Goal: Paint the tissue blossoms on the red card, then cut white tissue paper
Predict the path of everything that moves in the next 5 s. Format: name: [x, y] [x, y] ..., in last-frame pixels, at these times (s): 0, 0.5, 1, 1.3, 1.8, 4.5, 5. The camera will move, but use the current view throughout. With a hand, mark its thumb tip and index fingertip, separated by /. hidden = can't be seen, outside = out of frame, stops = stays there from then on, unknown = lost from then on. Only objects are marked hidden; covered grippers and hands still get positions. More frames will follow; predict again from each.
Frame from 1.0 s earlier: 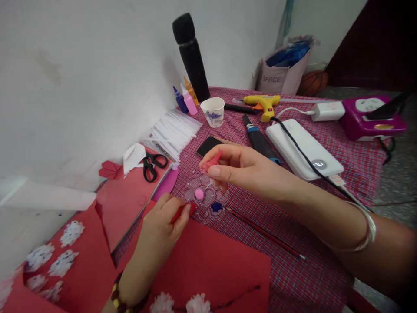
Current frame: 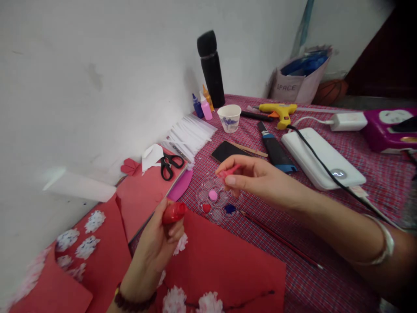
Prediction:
red paint bottle: [173, 214] [189, 208] [195, 196] [193, 184] [196, 186] [216, 113] [216, 113]
red nozzle cap: [229, 173] [201, 205] [168, 209] [148, 203] [125, 245] [215, 102] [215, 102]
white paper cup with blue print: [229, 118] [229, 118] [229, 118] [229, 118] [229, 118] [226, 123] [177, 179]
left hand: [170, 200]/[173, 211] [175, 205]/[181, 217] [186, 244]/[174, 229] [168, 253]/[160, 237] [169, 251]/[160, 243] unknown
right hand: [220, 182]/[220, 180] [198, 218]/[192, 214] [142, 236]/[170, 229] unknown

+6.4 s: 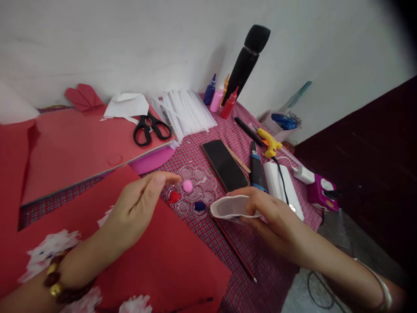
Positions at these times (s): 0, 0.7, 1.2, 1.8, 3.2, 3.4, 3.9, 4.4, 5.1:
white paper cup with blue print: [233, 210] [228, 210] [223, 211] [218, 211] [215, 178] [213, 178] [212, 178] [234, 144] [245, 105]
left hand: [165, 176]/[183, 180] [154, 178]/[172, 181] [154, 178]/[170, 180] [154, 179]/[170, 180] [154, 179]/[168, 181] [155, 178]/[169, 181] [154, 179]/[168, 181] [155, 180]/[168, 180] [155, 183]/[167, 180]
right hand: [245, 216]/[251, 222] [240, 213]/[244, 223] [233, 214]/[226, 219] [228, 212]/[229, 222] [221, 177]/[227, 181] [219, 177]/[223, 181] [218, 176]/[220, 181] [243, 138]/[253, 144] [251, 99]/[251, 102]

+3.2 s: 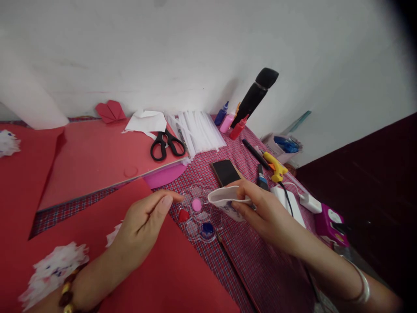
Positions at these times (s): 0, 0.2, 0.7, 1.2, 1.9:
white paper cup with blue print: [228, 201] [226, 201] [225, 200] [248, 169] [254, 129]
right hand: [234, 200]/[240, 206] [232, 200]/[236, 205] [231, 199]/[234, 204] [258, 165]/[266, 171] [259, 125]/[259, 128]

